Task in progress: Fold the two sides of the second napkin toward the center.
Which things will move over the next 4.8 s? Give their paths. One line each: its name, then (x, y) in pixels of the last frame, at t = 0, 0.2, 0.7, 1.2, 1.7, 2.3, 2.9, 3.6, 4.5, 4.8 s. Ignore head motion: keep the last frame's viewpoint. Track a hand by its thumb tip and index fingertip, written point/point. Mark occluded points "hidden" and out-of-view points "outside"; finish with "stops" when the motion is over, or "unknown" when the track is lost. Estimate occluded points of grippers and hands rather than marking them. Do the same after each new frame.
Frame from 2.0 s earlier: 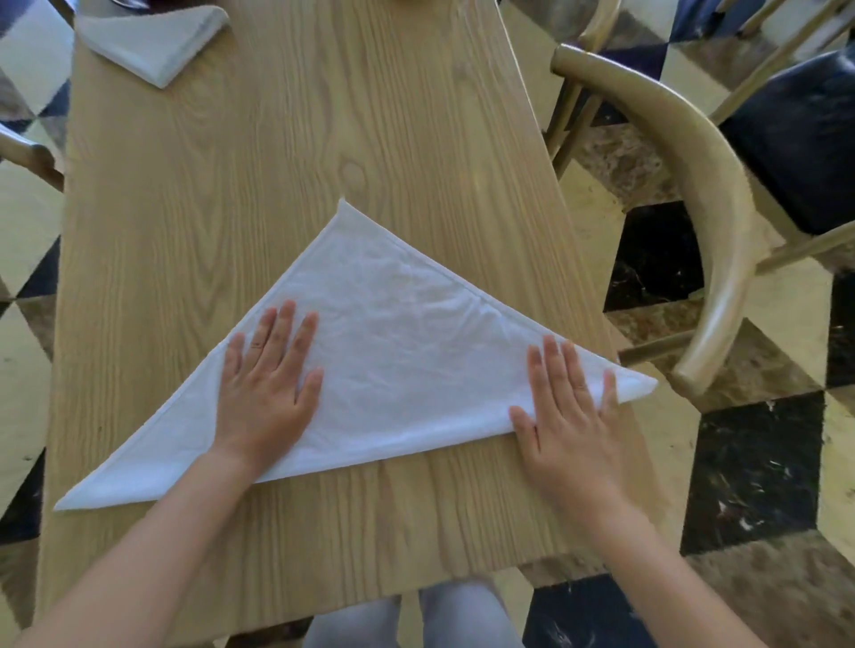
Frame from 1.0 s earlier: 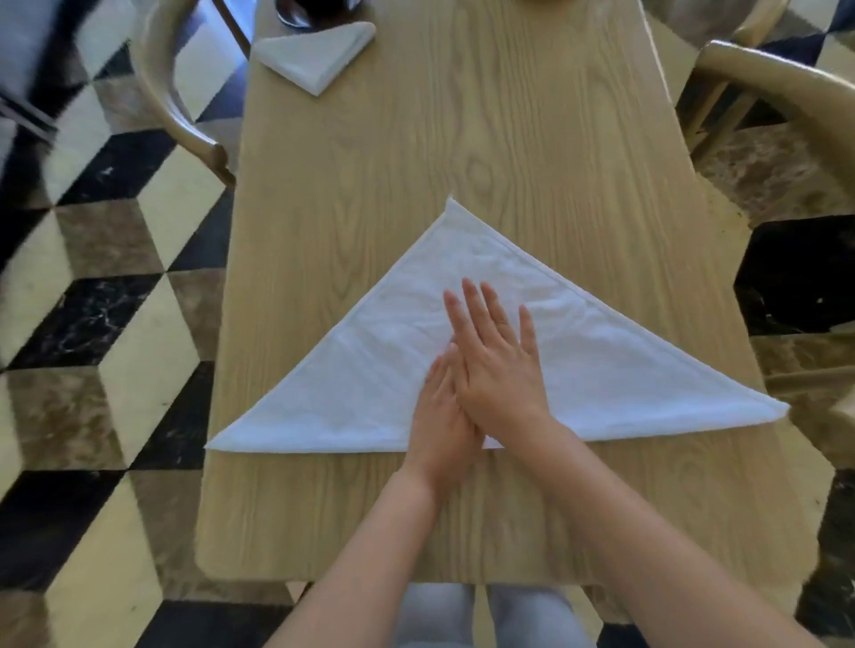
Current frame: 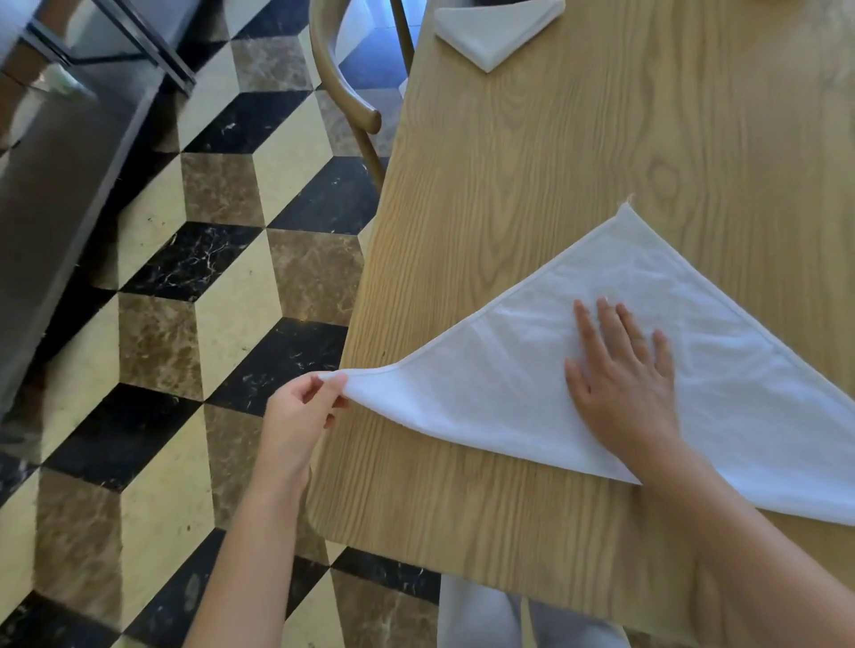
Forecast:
white cloth napkin: (628, 381) (651, 381) (659, 396) (637, 377) (632, 379) (636, 378) (636, 378) (636, 378) (642, 374) (675, 372)
left hand: (342, 376)/(353, 377) (415, 351)/(430, 351) (521, 274)/(547, 269) (515, 284)/(522, 286) (505, 295)/(508, 294) (597, 323)/(595, 262) (599, 516)/(637, 461) (563, 322)/(537, 268) (627, 351)/(605, 293) (625, 353)/(607, 295)
right hand: (569, 357)/(585, 298) (486, 358)/(493, 315) (569, 284)/(574, 289) (633, 215)/(630, 225) (634, 199)/(643, 185) (585, 239)/(584, 195) (589, 236)/(584, 195) (604, 239)/(615, 181) outside outside

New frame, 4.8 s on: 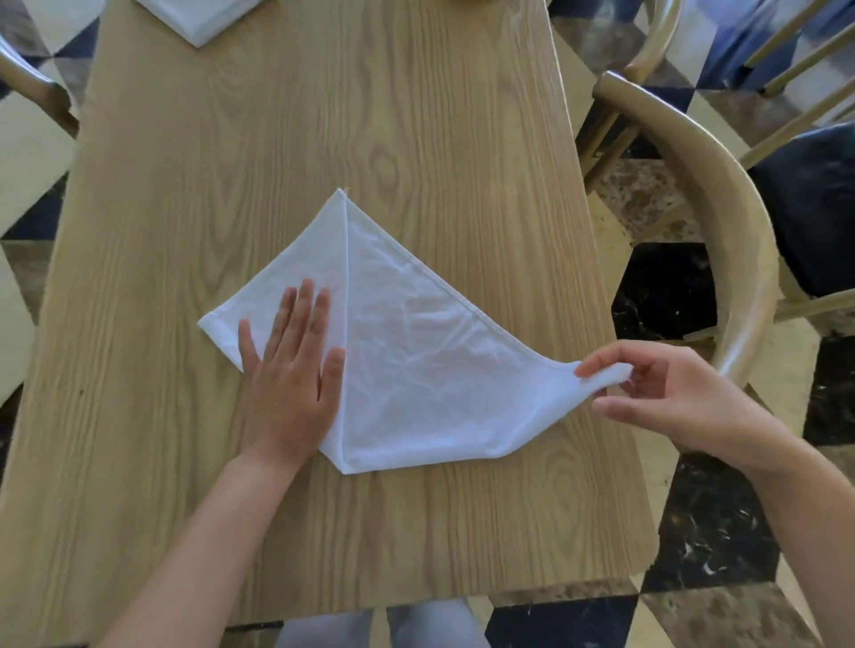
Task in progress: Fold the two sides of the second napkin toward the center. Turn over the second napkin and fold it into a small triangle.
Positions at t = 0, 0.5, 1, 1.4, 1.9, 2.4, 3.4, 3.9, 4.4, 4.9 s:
white cloth napkin: (381, 354) (347, 325) (347, 315) (346, 316) (345, 314) (345, 314) (350, 327) (341, 319) (354, 110) (378, 303)
left hand: (335, 344)/(317, 286) (340, 387)/(314, 334) (366, 391)/(343, 335) (365, 396)/(350, 343) (366, 399)/(351, 346) (355, 404)/(353, 354) (280, 288)/(266, 273) (277, 268)/(275, 266) (240, 137)/(219, 136) (293, 285)/(320, 272)
right hand: (592, 410)/(574, 386) (388, 214)/(410, 230) (360, 200)/(381, 219) (351, 200)/(350, 172) (317, 229)/(298, 184) (381, 388)/(372, 338) (420, 277)/(443, 282) (409, 266)/(421, 270) (483, 145)/(492, 148) (476, 296)/(465, 271)

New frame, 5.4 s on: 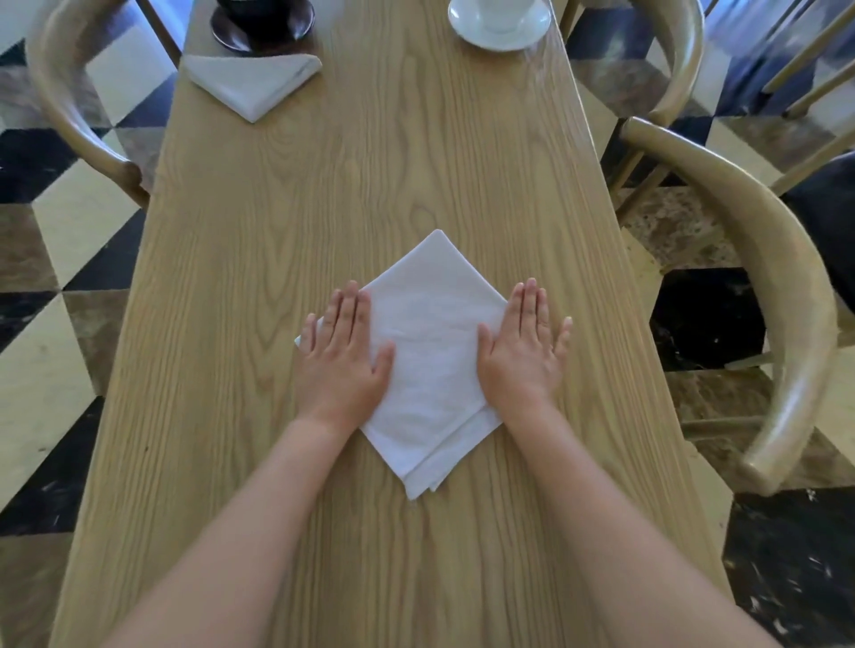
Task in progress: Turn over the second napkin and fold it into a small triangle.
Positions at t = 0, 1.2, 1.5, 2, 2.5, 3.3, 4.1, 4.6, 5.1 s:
white cloth napkin: (434, 354) (434, 354) (434, 354) (432, 389) (421, 379) (417, 393) (426, 372) stops
left hand: (386, 344)/(356, 289) (387, 367)/(345, 307) (394, 498)/(409, 417) (357, 413)/(380, 415) (361, 402)/(363, 402) (367, 432)/(374, 435) (374, 341)/(372, 346) (372, 338)/(368, 342) (443, 353)/(452, 304)
right hand: (490, 322)/(531, 287) (501, 352)/(516, 295) (485, 473)/(463, 423) (490, 417)/(466, 410) (473, 398)/(478, 397) (488, 420)/(466, 420) (488, 355)/(492, 365) (492, 344)/(500, 354) (498, 347)/(508, 341)

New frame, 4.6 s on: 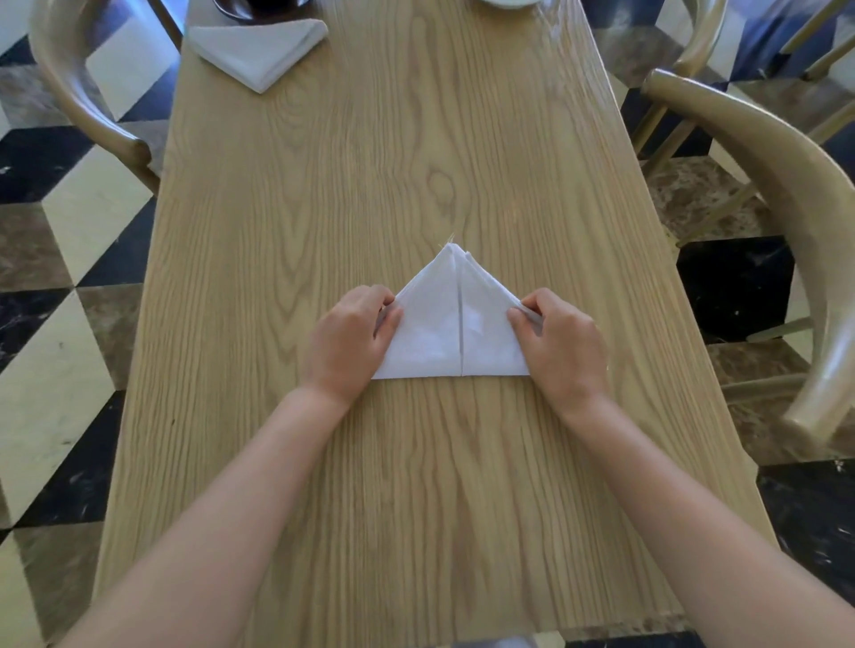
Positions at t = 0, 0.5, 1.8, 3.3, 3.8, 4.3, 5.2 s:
white cloth napkin: (454, 327) (456, 330) (443, 334) (471, 405) (474, 403) (479, 387) (487, 382)
left hand: (394, 304)/(390, 310) (468, 317)/(476, 267) (372, 299)/(360, 248) (489, 394)/(467, 332) (488, 394)/(465, 332) (492, 362)/(459, 310) (455, 270)/(470, 331)
right hand: (519, 305)/(527, 316) (525, 309)/(534, 303) (446, 301)/(441, 255) (576, 419)/(596, 395) (598, 383)/(584, 388) (558, 359)/(547, 368) (580, 361)/(577, 383)

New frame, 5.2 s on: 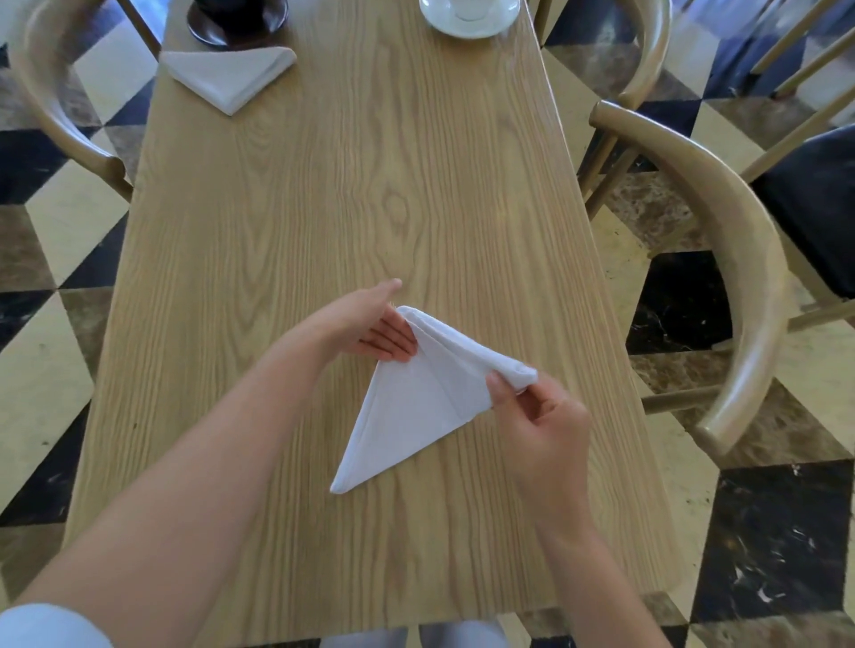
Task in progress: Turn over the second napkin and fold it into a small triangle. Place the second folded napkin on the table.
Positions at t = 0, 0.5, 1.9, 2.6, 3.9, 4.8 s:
white cloth napkin: (421, 391) (399, 395) (394, 413) (392, 411) (535, 386) (496, 137)
left hand: (401, 287)/(413, 343) (401, 319)/(406, 341) (312, 422)/(327, 411) (388, 439)/(379, 388) (488, 454)/(478, 365) (393, 233)/(369, 183)
right hand: (492, 375)/(488, 394) (405, 431)/(392, 411) (389, 437)/(415, 390) (402, 417)/(408, 364) (493, 374)/(574, 344) (462, 121)/(519, 102)

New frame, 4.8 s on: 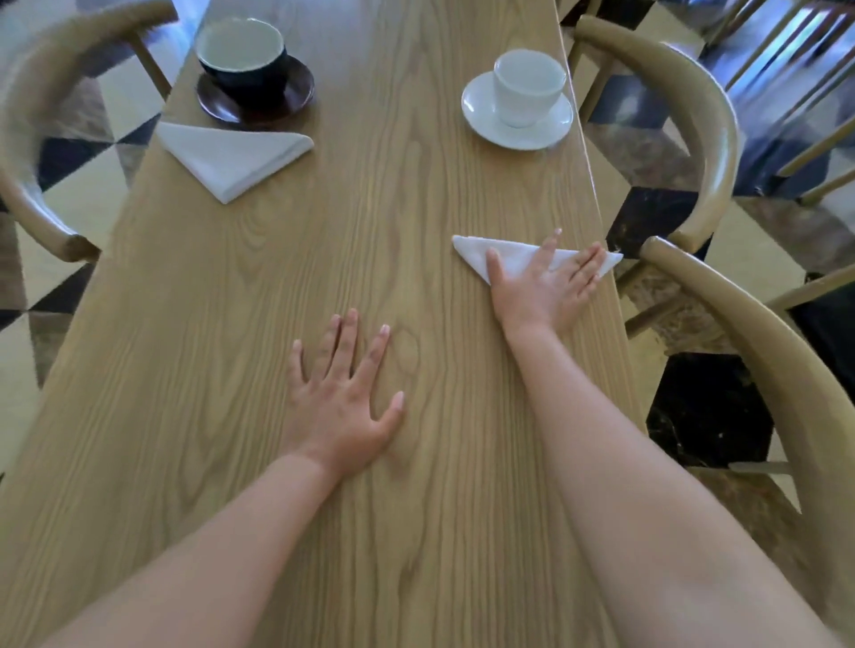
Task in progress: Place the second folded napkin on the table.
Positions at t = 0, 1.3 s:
white cloth napkin: (534, 269) (508, 186)
right hand: (497, 249)/(566, 233) (477, 197)/(487, 158)

